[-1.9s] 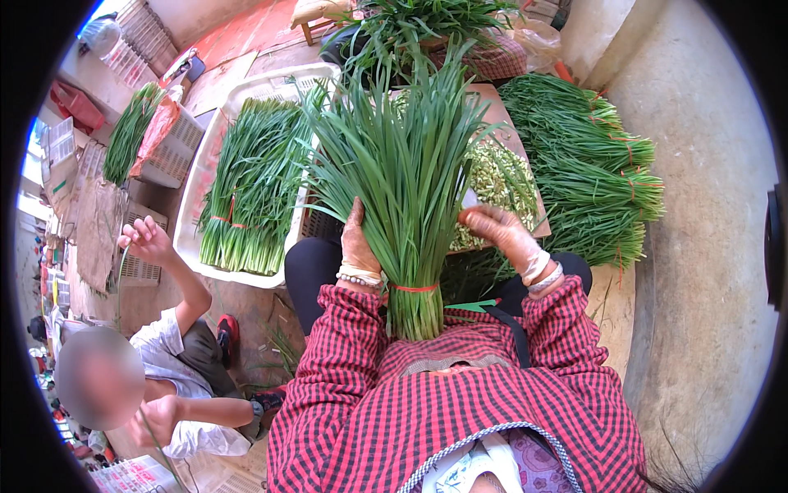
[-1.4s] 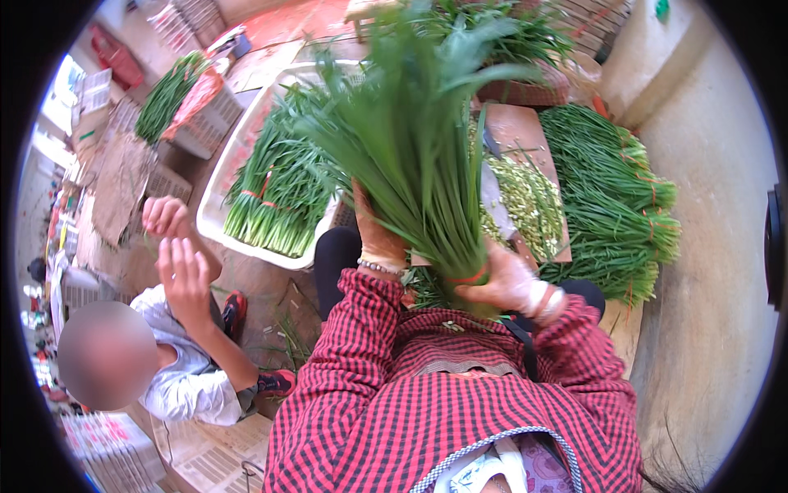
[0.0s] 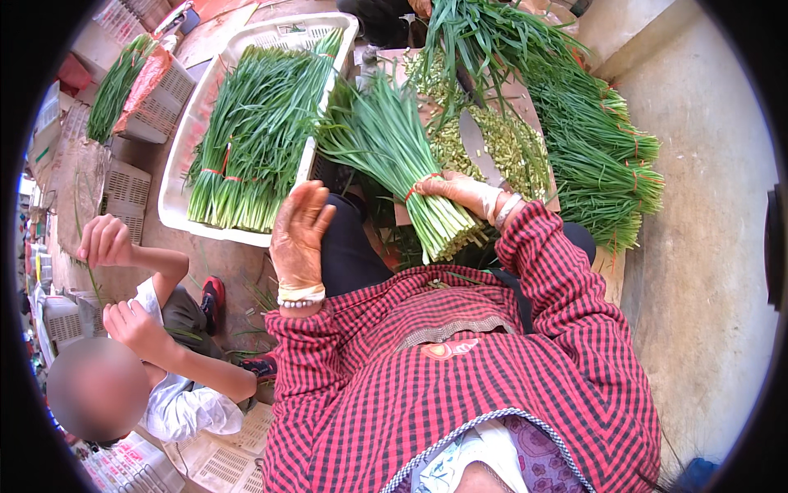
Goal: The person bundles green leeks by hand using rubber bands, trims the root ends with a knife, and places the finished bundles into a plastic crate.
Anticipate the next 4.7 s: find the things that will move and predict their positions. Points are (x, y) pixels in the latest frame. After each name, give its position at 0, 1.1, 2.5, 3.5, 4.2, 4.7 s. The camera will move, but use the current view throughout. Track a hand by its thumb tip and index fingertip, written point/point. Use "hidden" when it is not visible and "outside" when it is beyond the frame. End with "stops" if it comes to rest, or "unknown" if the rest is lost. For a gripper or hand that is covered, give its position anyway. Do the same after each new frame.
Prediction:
leek bundle with red band: (394, 160) (351, 135) (352, 130) (401, 137) (209, 33) (204, 145)
knife with wooden handle: (481, 158) (478, 165) (458, 173) (483, 154) stops
left hand: (288, 198)/(306, 181) (366, 129)/(371, 131) (368, 126)/(373, 128) (408, 144)/(417, 137) (215, 23)/(228, 22) (199, 159)/(184, 158)
right hand: (420, 183)/(416, 194) (491, 206)/(495, 199) (459, 209)/(466, 198) (429, 216)/(426, 176) (380, 184)/(369, 176) (389, 212)/(393, 206)

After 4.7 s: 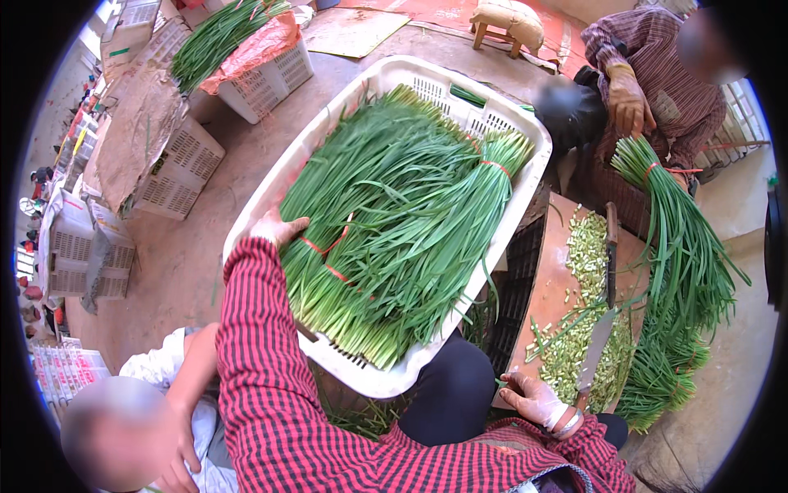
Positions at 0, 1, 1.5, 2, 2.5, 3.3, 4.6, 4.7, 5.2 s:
leek bundle with red band: (318, 191) (307, 170) (276, 194) stops
single loose leek stalk: hidden hidden hidden hidden hidden (346, 172) (314, 153) stops
left hand: (308, 214)/(284, 190) (330, 174)/(322, 159) (347, 153)/(341, 151) (335, 166)/(325, 156) (331, 170)/(327, 169) (349, 177)/(338, 170) (317, 160)/(323, 160) (317, 161)/(322, 162) (313, 160)/(316, 158)

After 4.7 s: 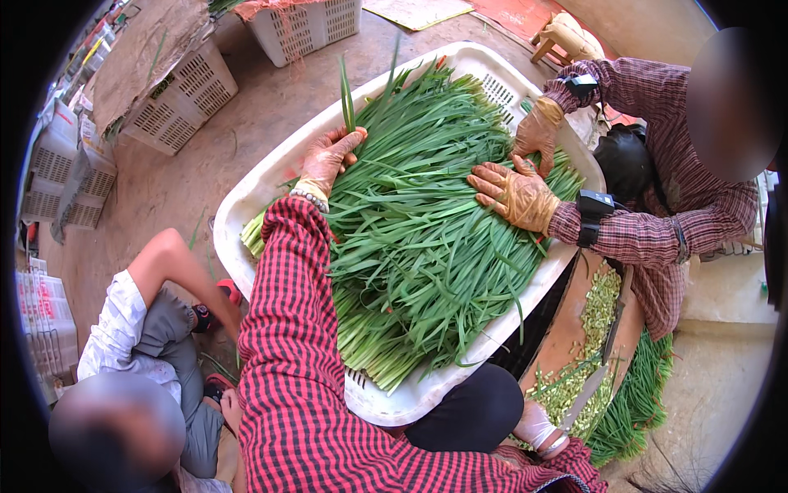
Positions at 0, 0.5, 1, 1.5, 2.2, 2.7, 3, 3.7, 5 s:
single loose leek stalk: (351, 117) (352, 121) (367, 138) (364, 139) (355, 131) (330, 178) (313, 182) (282, 262) hidden
left hand: (358, 133)/(362, 135) (354, 130)/(356, 128) (340, 130)/(358, 134) (359, 141)/(362, 134) (353, 132)/(355, 132) (327, 159)/(319, 140) (306, 189)/(302, 172) (277, 218)/(291, 211) (307, 194)/(302, 207)

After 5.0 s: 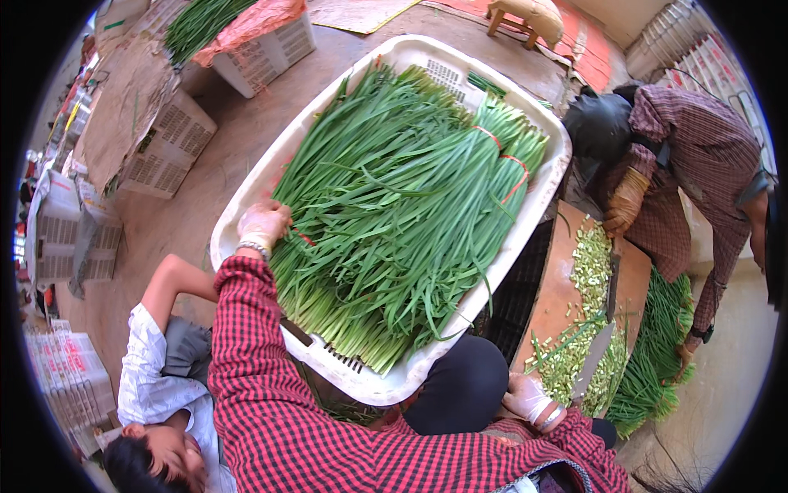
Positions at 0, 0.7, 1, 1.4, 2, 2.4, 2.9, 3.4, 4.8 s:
knife with wooden handle: (589, 365) (589, 365) (589, 365) (589, 365) (589, 365) (589, 365) (589, 365) (589, 365) (611, 434)
leek bundle with long-tailed red band: hidden hidden hidden hidden (651, 391) (651, 391) (651, 381) (670, 466) (549, 400)
left hand: (283, 211)/(283, 222) (425, 234)/(427, 194) (494, 273)/(500, 241) (459, 267)/(475, 252) (445, 245)/(453, 217) (463, 307)/(454, 286) (445, 303)/(430, 287) (627, 361)/(625, 337) (546, 387)/(583, 331)
right hand: (494, 388)/(492, 373) (494, 386)/(492, 374) (494, 384)/(492, 372) (495, 384)/(492, 370) (572, 448)/(571, 446) (625, 393)/(620, 393) (638, 375)/(632, 389) (648, 453)/(661, 434) (567, 441)/(574, 431)

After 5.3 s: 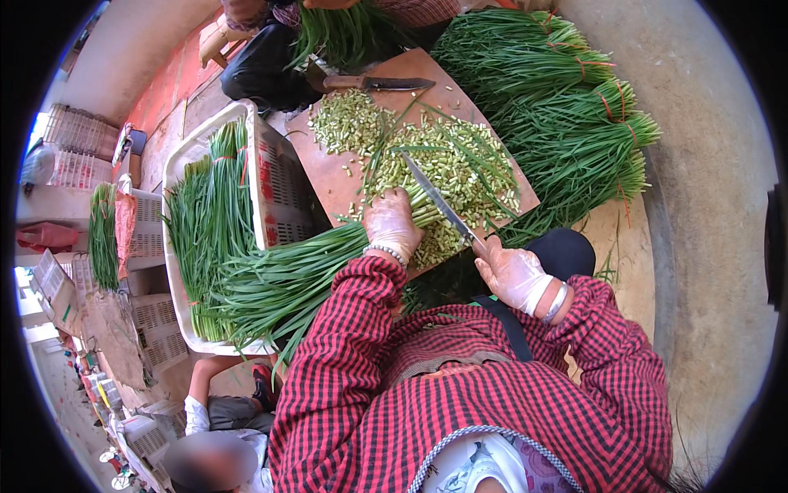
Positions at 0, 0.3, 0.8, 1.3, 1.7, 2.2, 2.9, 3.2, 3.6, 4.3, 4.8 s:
knife with wooden handle: (453, 218) (432, 194) (429, 197) (472, 277) (472, 277) (472, 277) (472, 277) (472, 277) (438, 214) (430, 221) (419, 206)
leek bundle with long-tailed red band: (330, 256) (331, 252) (326, 258) (406, 248) (389, 270) (313, 264) (308, 274) (305, 264) (289, 223) (313, 225) (297, 224)
left hand: (419, 231)/(398, 197) (420, 230)/(401, 200) (399, 231)/(379, 177) (426, 295)/(449, 241) (347, 268)/(398, 262) (272, 259)/(292, 229) (266, 273)/(284, 240) (264, 264)/(281, 230) (269, 238)/(280, 204) (294, 244)/(296, 222) (267, 239)/(280, 211)
right hand: (478, 260)/(490, 247) (445, 229)/(455, 220) (434, 220)/(443, 208) (454, 221)/(425, 214) (429, 285)/(409, 268) (434, 325)/(423, 334) (421, 338)/(422, 345) (421, 333)/(424, 340) (442, 239)/(449, 211) (429, 267)/(435, 249) (424, 249)/(428, 236)

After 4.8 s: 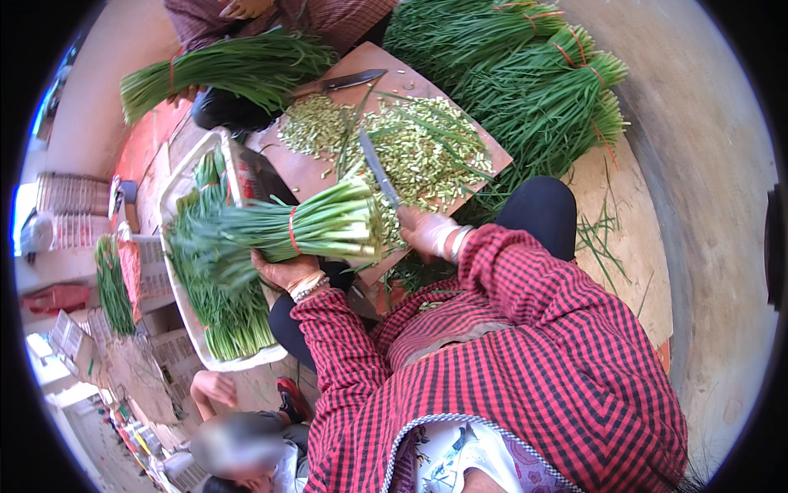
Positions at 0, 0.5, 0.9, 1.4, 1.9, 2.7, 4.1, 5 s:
knife with wooden handle: (388, 190) (413, 257) (413, 257) (413, 257) (413, 257) (413, 257) hidden hidden
leek bundle with long-tailed red band: (277, 230) (332, 204) (352, 225) (366, 204) (328, 229) (355, 234) (348, 226) (335, 247)
left hand: (254, 250)/(263, 223) (314, 240)/(314, 210) (298, 248)/(315, 219) (318, 235)/(336, 223) (318, 221)/(312, 201) (281, 254)/(292, 228) (326, 253)/(323, 224) (329, 255)/(331, 228)
right hand: (403, 231)/(408, 218) (332, 205)/(331, 167) (426, 171)/(426, 142) (400, 261)/(390, 225) (348, 246)/(343, 200) (430, 183)/(424, 184) (428, 218)/(414, 211) (339, 105)/(340, 90)

